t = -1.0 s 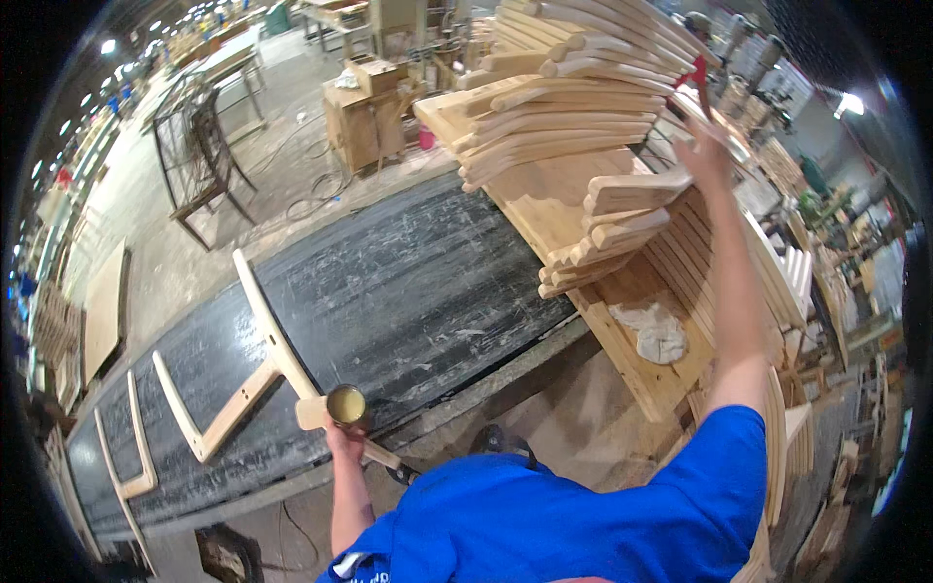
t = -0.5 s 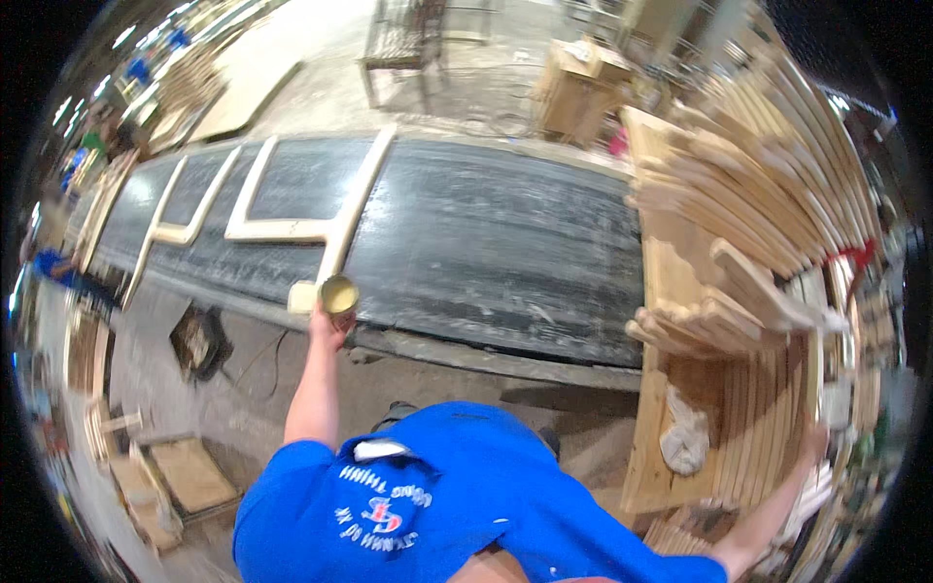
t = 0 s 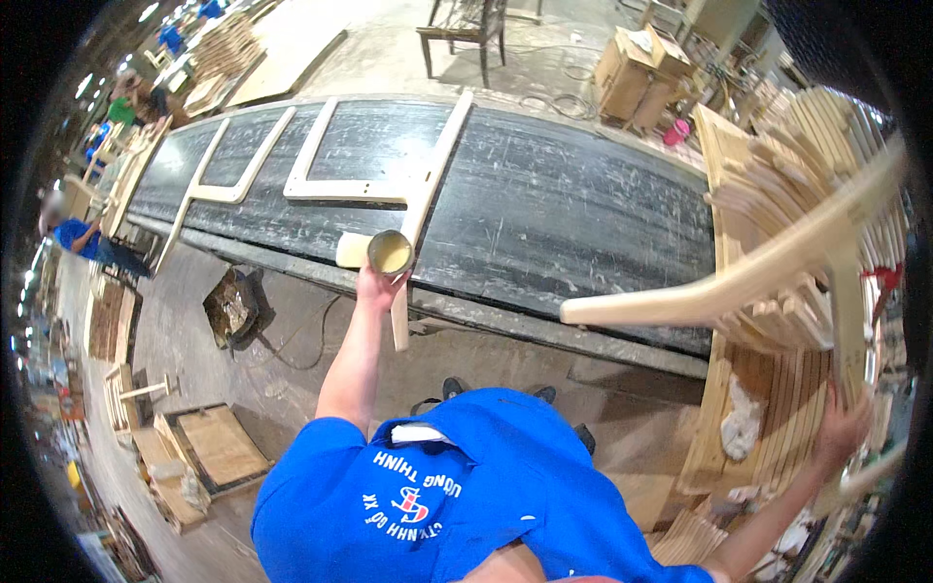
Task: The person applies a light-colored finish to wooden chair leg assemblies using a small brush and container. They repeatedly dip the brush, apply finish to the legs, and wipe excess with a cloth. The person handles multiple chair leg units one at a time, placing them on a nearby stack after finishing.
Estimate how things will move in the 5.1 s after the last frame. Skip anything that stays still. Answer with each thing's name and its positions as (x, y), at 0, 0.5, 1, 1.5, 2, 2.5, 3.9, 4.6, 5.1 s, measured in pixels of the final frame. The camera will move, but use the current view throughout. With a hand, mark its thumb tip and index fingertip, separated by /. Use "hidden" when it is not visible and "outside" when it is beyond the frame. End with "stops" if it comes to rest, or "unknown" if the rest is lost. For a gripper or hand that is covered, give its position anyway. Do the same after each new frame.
metal cup of finish with flat wooden tab: (388, 252) (320, 295) (438, 257) (521, 220) (494, 196) (501, 191) (471, 225) (519, 212) (535, 218)
thin wooden brush stick: hidden (675, 213) (661, 191) (572, 189) (557, 177) (558, 172) (529, 165) (582, 199) (597, 200)
light wooden chair leg assembly: (847, 321) (597, 204) (559, 228) stops
left hand: (370, 249)/(387, 241) (306, 297)/(319, 284) (415, 253)/(434, 245) (491, 209)/(507, 214) (467, 193)/(487, 193) (474, 186)/(492, 190) (445, 224)/(461, 223) (493, 210)/(510, 207) (510, 215)/(523, 216)
right hand: (839, 385)/(866, 389) (610, 230)/(636, 205) (663, 175)/(656, 187) (561, 184)/(565, 196) (564, 172)/(563, 172) (565, 162)/(566, 169) (526, 168)/(522, 166) (590, 195)/(589, 194) (603, 191)/(604, 200)

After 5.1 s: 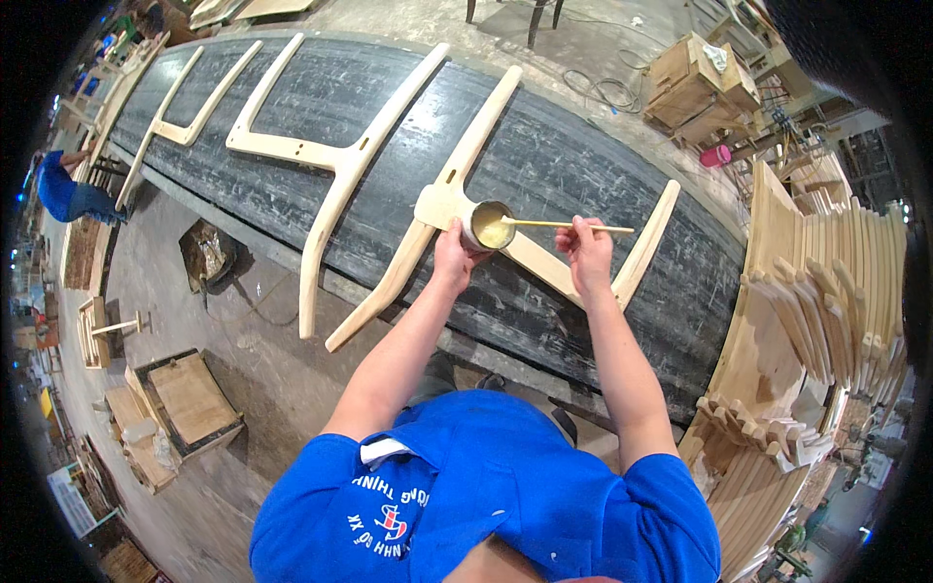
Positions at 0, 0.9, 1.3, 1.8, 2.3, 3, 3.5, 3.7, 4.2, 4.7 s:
metal cup of finish with flat wooden tab: (487, 224) (421, 253) (432, 258) (522, 259) (571, 278) (530, 277) (517, 285) (516, 284) (513, 285) (523, 284)
thin wooden brush stick: (567, 224) (534, 216) (527, 236) (593, 258) (651, 309) (648, 314) (636, 301) (646, 293) (633, 304) (776, 312)
left hand: (454, 217)/(473, 217) (392, 255)/(410, 250) (403, 258)/(421, 253) (493, 244)/(507, 245) (546, 265)/(561, 265) (506, 274)/(522, 272) (492, 283)/(510, 278) (492, 283)/(508, 278) (489, 280)/(507, 277) (510, 275)/(526, 272)
right hand: (580, 214)/(577, 226) (525, 214)/(535, 216) (533, 238)/(524, 240) (583, 257)/(581, 259) (657, 307)/(656, 303) (645, 308)/(646, 312) (630, 299)/(633, 301) (640, 291)/(643, 295) (631, 305)/(629, 307) (778, 301)/(770, 298)

